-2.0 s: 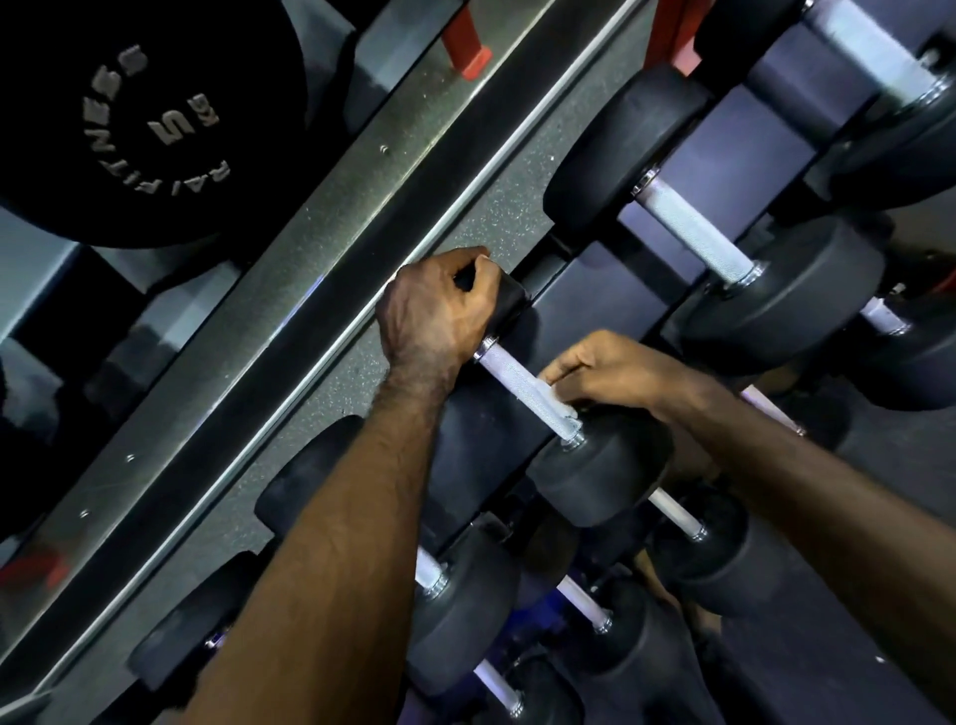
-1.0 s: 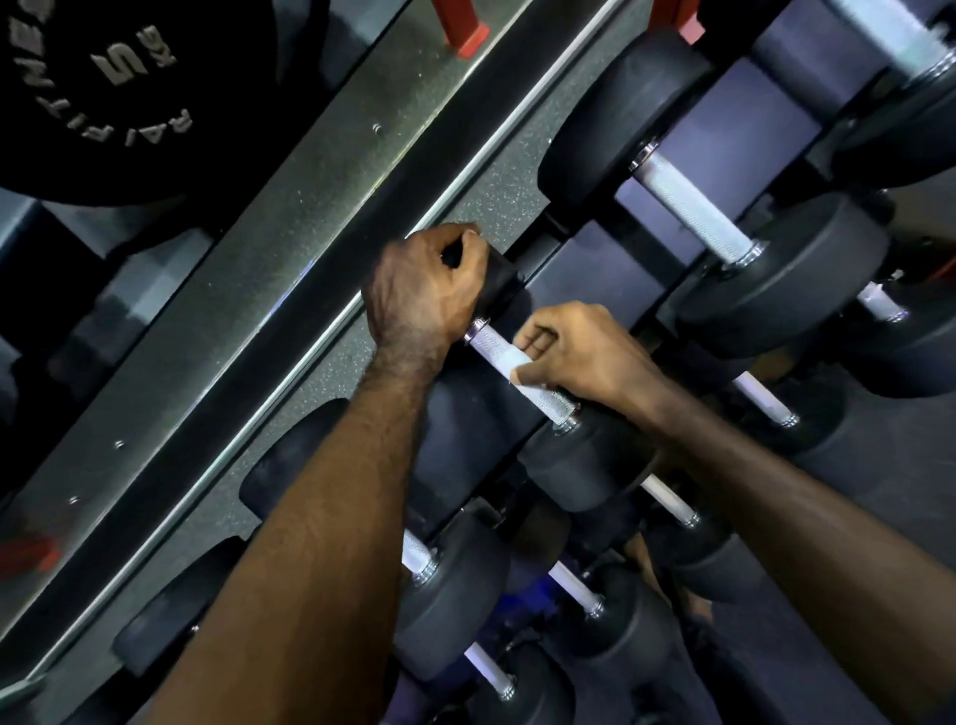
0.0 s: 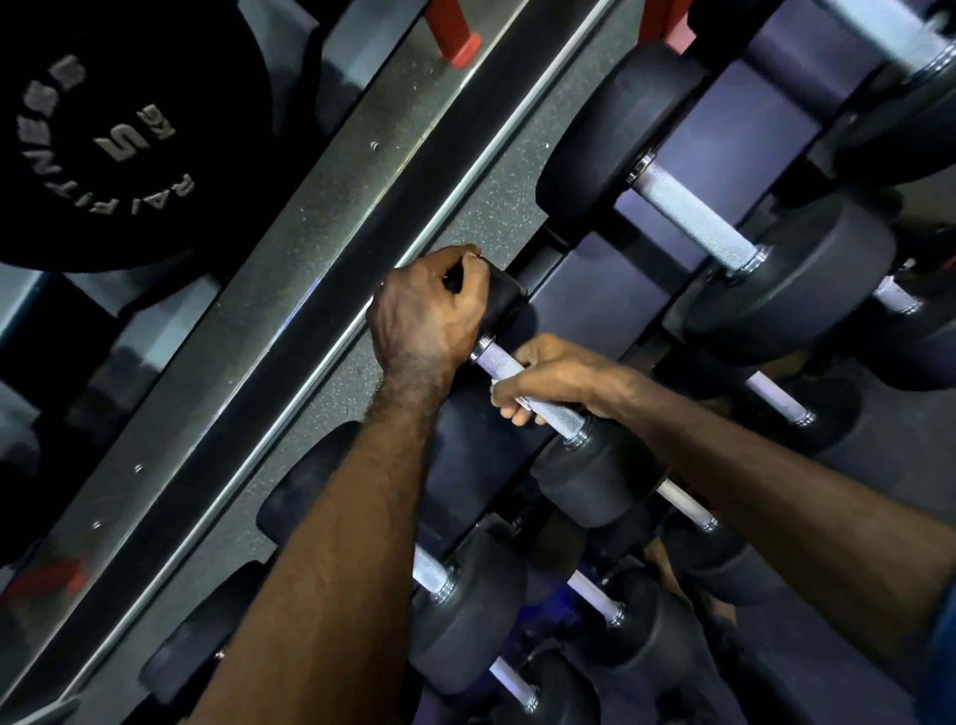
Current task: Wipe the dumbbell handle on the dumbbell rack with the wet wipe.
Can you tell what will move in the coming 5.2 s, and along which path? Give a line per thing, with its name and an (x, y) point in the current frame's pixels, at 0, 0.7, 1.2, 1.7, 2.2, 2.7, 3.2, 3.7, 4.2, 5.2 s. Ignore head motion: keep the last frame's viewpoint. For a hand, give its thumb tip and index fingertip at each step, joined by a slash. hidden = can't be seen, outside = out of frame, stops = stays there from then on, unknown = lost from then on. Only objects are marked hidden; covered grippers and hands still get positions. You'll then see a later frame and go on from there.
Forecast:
white wet wipe: hidden (536, 390) (539, 404) (500, 370) (518, 375) (531, 393) (496, 369) (527, 399) (565, 387) (724, 221)
left hand: (469, 246)/(475, 241) (469, 248)/(474, 240) (469, 248)/(476, 239) (470, 249)/(477, 238) (469, 250)/(477, 241) (467, 248)/(474, 243) (467, 248)/(472, 240) (468, 248)/(471, 242) (467, 249)/(472, 247) (723, 20)/(696, 32)
right hand: (495, 398)/(499, 397) (529, 421)/(543, 406) (541, 415)/(554, 388) (503, 381)/(512, 357) (528, 387)/(526, 372) (529, 407)/(544, 384) (482, 390)/(518, 348) (519, 421)/(529, 364) (553, 401)/(570, 381) (754, 212)/(740, 204)

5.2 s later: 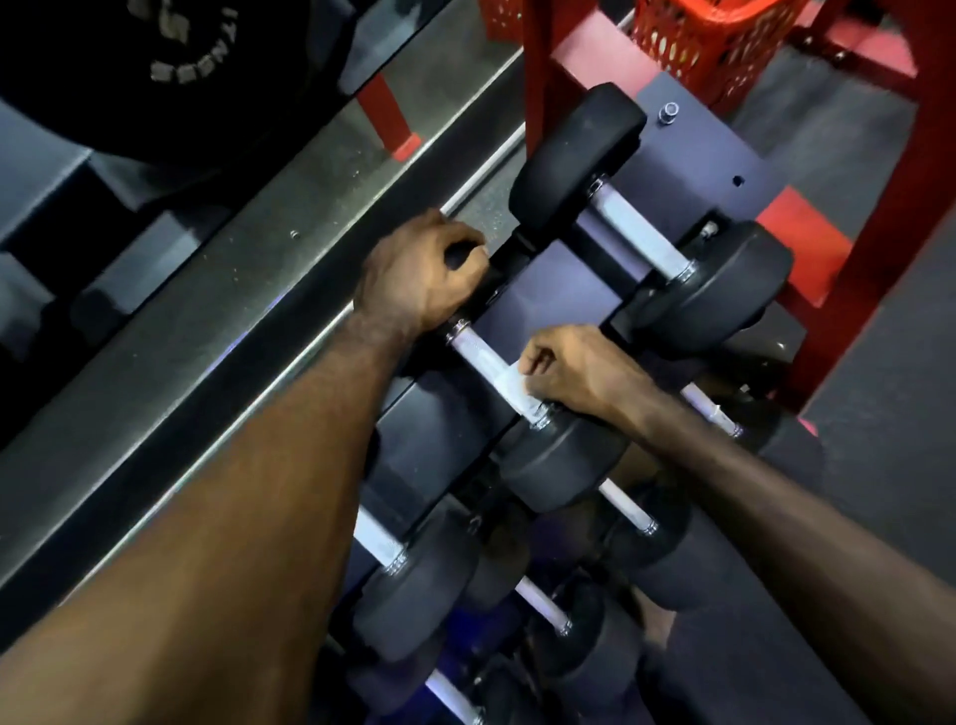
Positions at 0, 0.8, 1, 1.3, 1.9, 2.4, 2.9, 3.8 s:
white wet wipe: (518, 384) (526, 388) (491, 340) (495, 353) (528, 384) (504, 375) (484, 349) (481, 372)
left hand: (489, 248)/(488, 240) (475, 233)/(486, 225) stops
right hand: (541, 380)/(530, 372) (519, 381)/(516, 381) (490, 342)/(492, 355) (510, 358)/(496, 367) (540, 382)/(521, 390) (517, 378)/(514, 366) (491, 358)/(499, 350) (460, 375)/(463, 381)

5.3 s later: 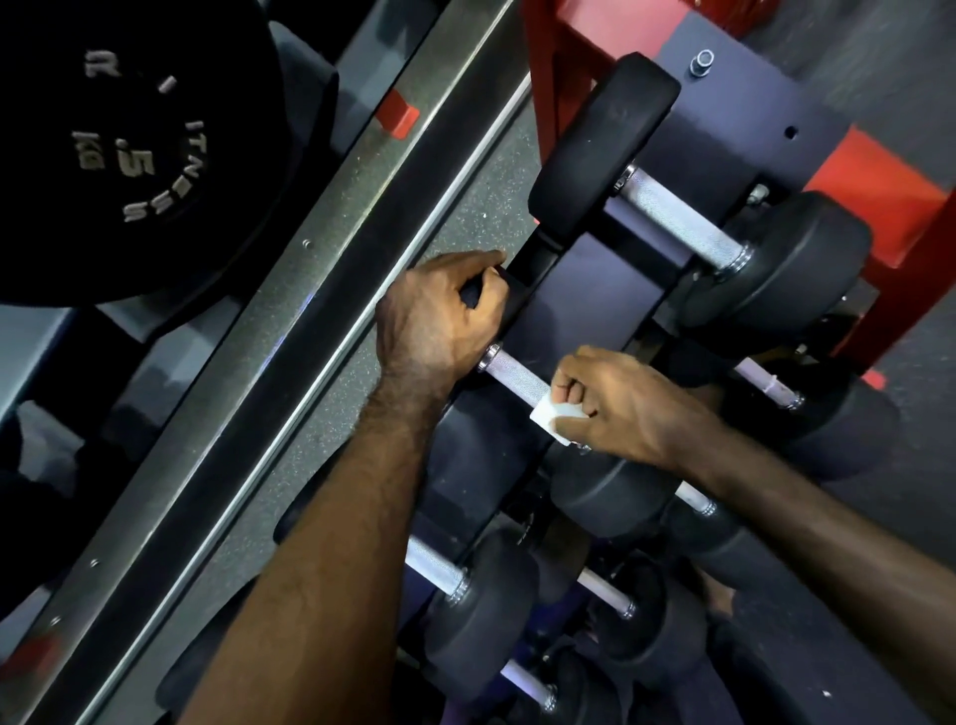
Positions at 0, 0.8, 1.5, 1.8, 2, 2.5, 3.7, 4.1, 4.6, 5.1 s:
white wet wipe: (556, 417) (518, 378) (513, 372) (553, 401) (511, 371) (624, 302) (669, 202) (665, 189) (667, 234) (701, 241)
left hand: (490, 263)/(500, 242) (492, 264)/(501, 243) (491, 264)/(500, 244) (492, 265)/(500, 242) (493, 266)/(503, 242) (542, 228)/(533, 181) (667, 54)/(667, 38) (661, 54)/(665, 38) (658, 60)/(663, 44) (660, 51)/(668, 35)
right hand: (563, 423)/(566, 405) (517, 395)/(531, 369) (510, 381)/(527, 366) (551, 411)/(561, 394) (510, 381)/(522, 365) (611, 301)/(622, 293) (672, 210)/(675, 190) (678, 189)/(660, 191) (690, 206)/(669, 221) (727, 220)/(683, 238)

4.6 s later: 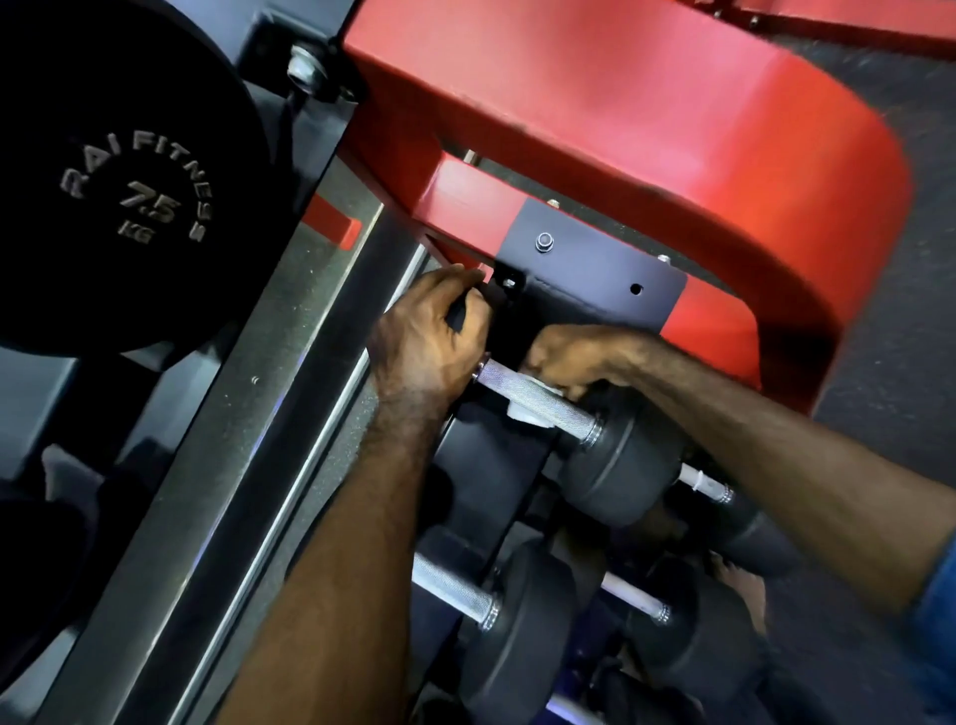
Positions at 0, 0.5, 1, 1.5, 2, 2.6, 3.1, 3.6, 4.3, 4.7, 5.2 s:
white wet wipe: (533, 404) (564, 407) (518, 381) (508, 380) (538, 398) (532, 385) (528, 376) (536, 403) (505, 365) (516, 378) (530, 394)
right hand: (548, 378)/(533, 391) (583, 387)/(549, 405) (526, 370)/(507, 364) (517, 388)/(515, 373) (555, 403)/(546, 392) unknown

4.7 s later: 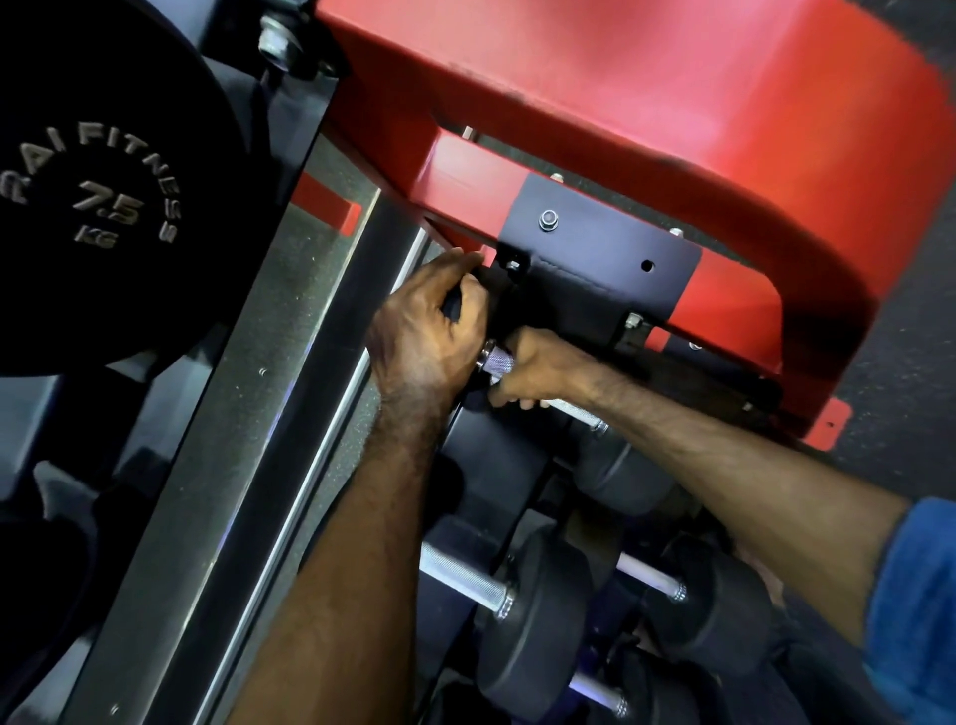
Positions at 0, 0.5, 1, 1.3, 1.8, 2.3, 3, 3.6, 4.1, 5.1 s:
white wet wipe: (523, 366) (537, 382) (552, 397) (579, 393) (532, 390) (501, 373) (578, 371) (795, 508) (798, 483) (716, 458)
left hand: (466, 275)/(479, 249) (466, 274)/(478, 251) (465, 273)/(476, 250) (465, 275)/(477, 251) (464, 276)/(476, 251) (464, 278)/(476, 254) (471, 271)/(481, 245) (688, 507)/(700, 470) (718, 512)/(701, 492) (725, 467)/(713, 473)
right hand: (495, 404)/(511, 391) (532, 411)/(547, 413) (544, 421)/(556, 389) (600, 406)/(593, 397) (529, 393)/(535, 364) (510, 361)/(513, 348) (586, 373)/(588, 355) (819, 520)/(803, 486) (804, 485)/(800, 470) (720, 453)/(716, 450)

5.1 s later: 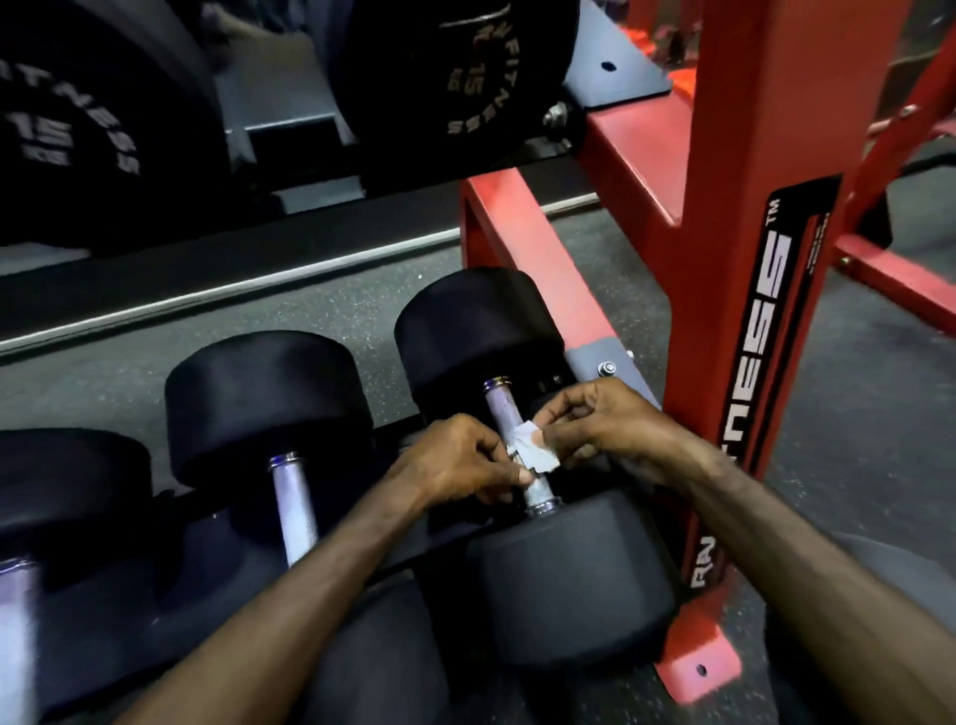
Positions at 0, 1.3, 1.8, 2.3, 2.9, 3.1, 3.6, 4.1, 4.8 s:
white wet wipe: (532, 447) (545, 406) (534, 441) (509, 427) (517, 443) (508, 424) (520, 447) (519, 409) (498, 421)
left hand: (535, 477)/(514, 480) (447, 432)/(448, 436) (482, 465)/(445, 454) (355, 336)/(374, 317) (446, 256)/(438, 309) (451, 257)/(466, 283) (445, 260)/(437, 314) (444, 256)/(443, 304) (443, 257)/(452, 295)
right hand: (543, 442)/(540, 433) (551, 403)/(551, 392) (527, 437)/(518, 429) (520, 410)/(506, 411) (523, 431)/(503, 434) (519, 418)/(499, 419) (542, 458)/(503, 449) (527, 417)/(513, 402) (489, 424)/(516, 412)

